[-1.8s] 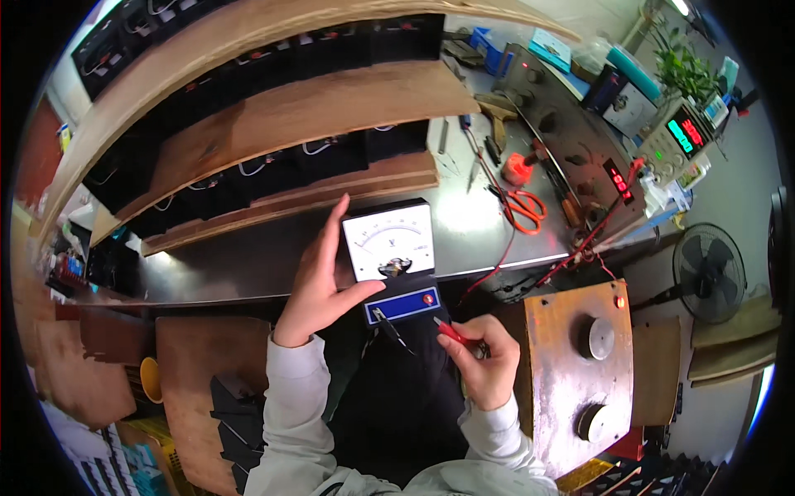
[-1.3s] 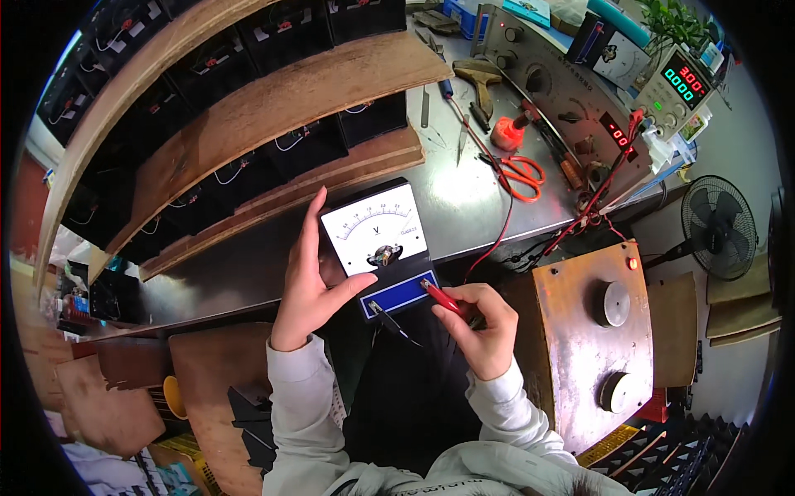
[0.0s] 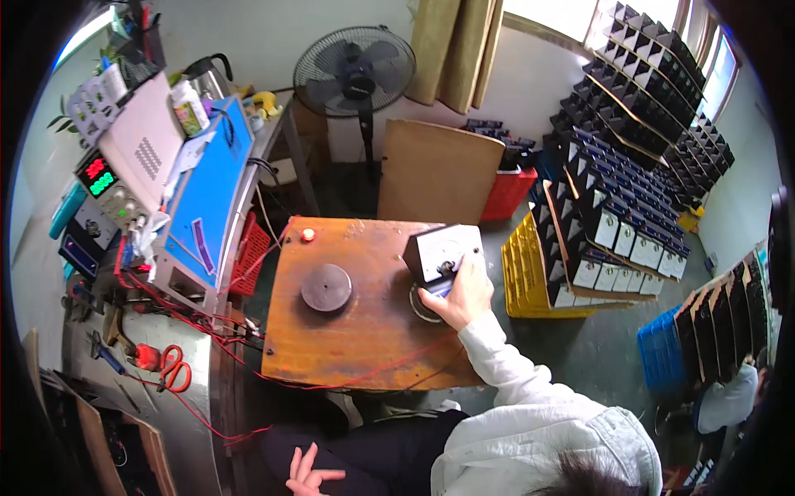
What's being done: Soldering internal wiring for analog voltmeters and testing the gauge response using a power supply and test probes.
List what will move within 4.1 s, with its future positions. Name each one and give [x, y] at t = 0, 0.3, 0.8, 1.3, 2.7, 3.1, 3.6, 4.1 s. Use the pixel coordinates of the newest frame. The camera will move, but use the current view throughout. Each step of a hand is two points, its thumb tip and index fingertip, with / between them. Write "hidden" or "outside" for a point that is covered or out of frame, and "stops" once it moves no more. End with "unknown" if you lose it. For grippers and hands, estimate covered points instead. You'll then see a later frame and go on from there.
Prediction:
analog voltmeter: [443, 260] [443, 261] [445, 260] [344, 251] [205, 489] [207, 490] [207, 485] outside
red alligator clip test lead: [258, 430] [258, 430] [258, 430] [258, 430] [261, 454] [263, 460] [268, 452] [317, 454]
left hand: [291, 484]/[332, 463] [314, 470]/[304, 439] [363, 473]/[342, 454] outside/[285, 492] outside outside [228, 494]/[164, 495] outside
right hand: [422, 294]/[466, 257] [422, 295]/[468, 253] [424, 295]/[470, 251] [344, 292]/[379, 231] [258, 476]/[246, 465] [257, 480]/[248, 469] [260, 475]/[252, 464] outside/[300, 494]

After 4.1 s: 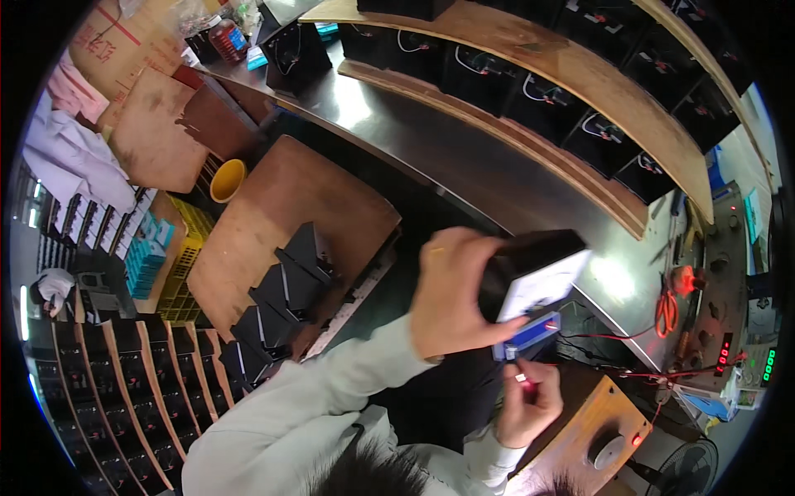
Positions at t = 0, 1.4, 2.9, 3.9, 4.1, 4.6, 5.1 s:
analog voltmeter: hidden outside [586, 276] [582, 273] [582, 266] [565, 375] outside
red alligator clip test lead: [525, 384] [489, 368] [523, 360] [548, 333] [548, 330] [556, 327] [563, 324]
black alligator clip test lead: [513, 361] hidden [540, 340] [518, 318] stops
right hand: [505, 370]/[519, 366] [500, 379]/[511, 378] [533, 345]/[548, 352] [560, 340]/[574, 344] [560, 340]/[580, 339] [510, 378]/[592, 393] [537, 494]/outside

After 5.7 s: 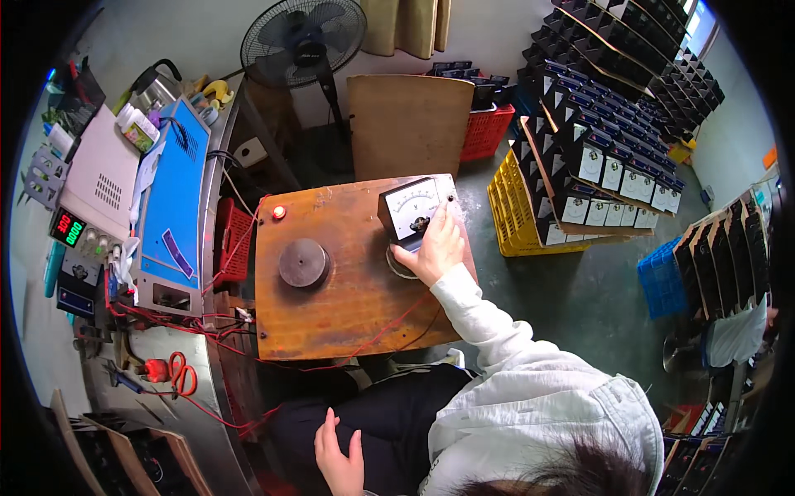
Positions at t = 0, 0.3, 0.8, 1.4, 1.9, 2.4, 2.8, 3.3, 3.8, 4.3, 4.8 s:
analog voltmeter: [411, 215] [414, 214] [391, 206] [306, 169] [236, 465] [237, 478] [239, 472] [240, 470] [250, 464] [305, 212] [296, 216]
red alligator clip test lead: [268, 413] [268, 413] [268, 413] hidden hidden [271, 420] [284, 430] [286, 434] [274, 429] [262, 424] [270, 431]
left hand: [355, 432]/[331, 410] [359, 438]/[333, 417] [353, 451]/[325, 436] [346, 463]/[322, 461] [270, 476]/outside [260, 478]/outside [263, 480]/[212, 495] [262, 480]/[213, 495] [283, 477]/[238, 495] [304, 478]/[316, 478] [317, 483]/[301, 486]
right hand: [394, 250]/[446, 203] [398, 249]/[449, 201] [376, 242]/[415, 184] [280, 220]/[283, 191] [271, 457]/[205, 428] [264, 448]/[246, 442] [276, 454]/[263, 447] [284, 458]/[266, 448] [296, 475]/[236, 434] [305, 245]/[328, 190] [298, 253]/[315, 192]

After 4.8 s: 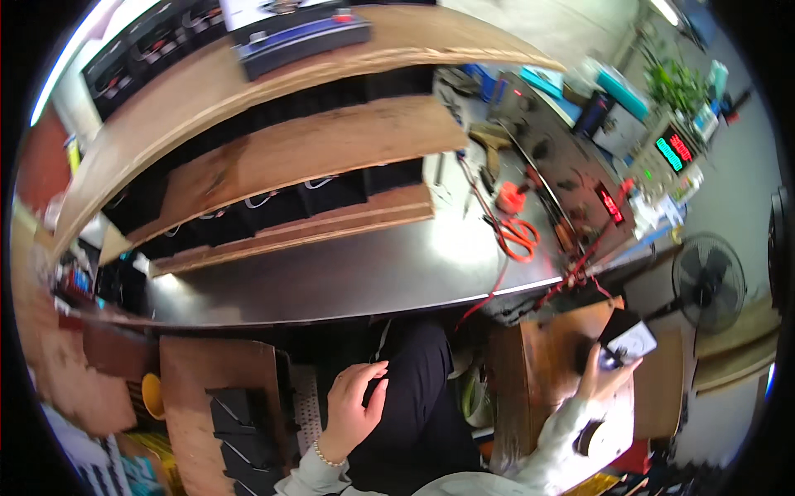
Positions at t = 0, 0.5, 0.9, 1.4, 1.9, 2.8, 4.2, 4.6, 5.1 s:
analog voltmeter: [625, 341] [398, 297] [397, 296] [401, 298] [409, 306] [235, 379] hidden hidden hidden
red alligator clip test lead: [452, 332] [444, 339] [437, 345] [438, 349] [471, 365] [472, 388] [425, 372] [432, 365] [447, 340]
black alligator clip test lead: [399, 359] [399, 359] [399, 359] [399, 359] [441, 362] hidden [407, 356] [399, 353] [399, 353]
left hand: [386, 381]/[384, 365] [401, 326]/[335, 264] [390, 326]/[342, 240] [396, 326]/[349, 238] [407, 329]/[355, 274] [256, 376]/[221, 362] [386, 317]/[358, 244] [378, 311]/[352, 236] [385, 313]/[354, 233]
right hand: [596, 345]/[640, 354] [410, 343]/[448, 274] [434, 354]/[449, 342] [434, 357]/[449, 347] [451, 370]/[456, 361] [456, 390]/[463, 382] [408, 370]/[422, 364] [416, 374]/[438, 361] [439, 347]/[458, 342]

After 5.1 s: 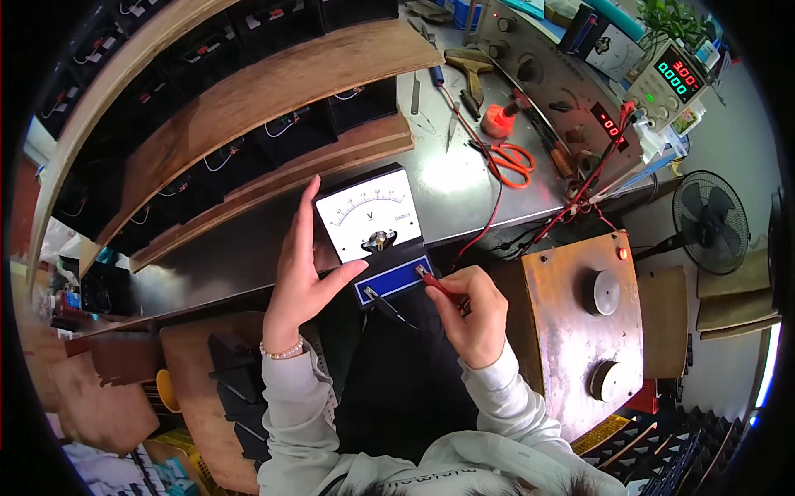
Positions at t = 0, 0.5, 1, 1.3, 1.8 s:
analog voltmeter: [376, 236] [393, 245] [623, 373] stops
red alligator clip test lead: [435, 284] [444, 275] [453, 267] stops
left hand: [360, 263]/[313, 179] [378, 279]/[339, 197] [457, 364]/[471, 344] [461, 364]/[474, 342] [437, 376]/[450, 350]
right hand: [426, 294]/[446, 286] [389, 304]/[455, 229] [593, 367]/[632, 384] [598, 365]/[633, 390] [599, 364]/[635, 389]

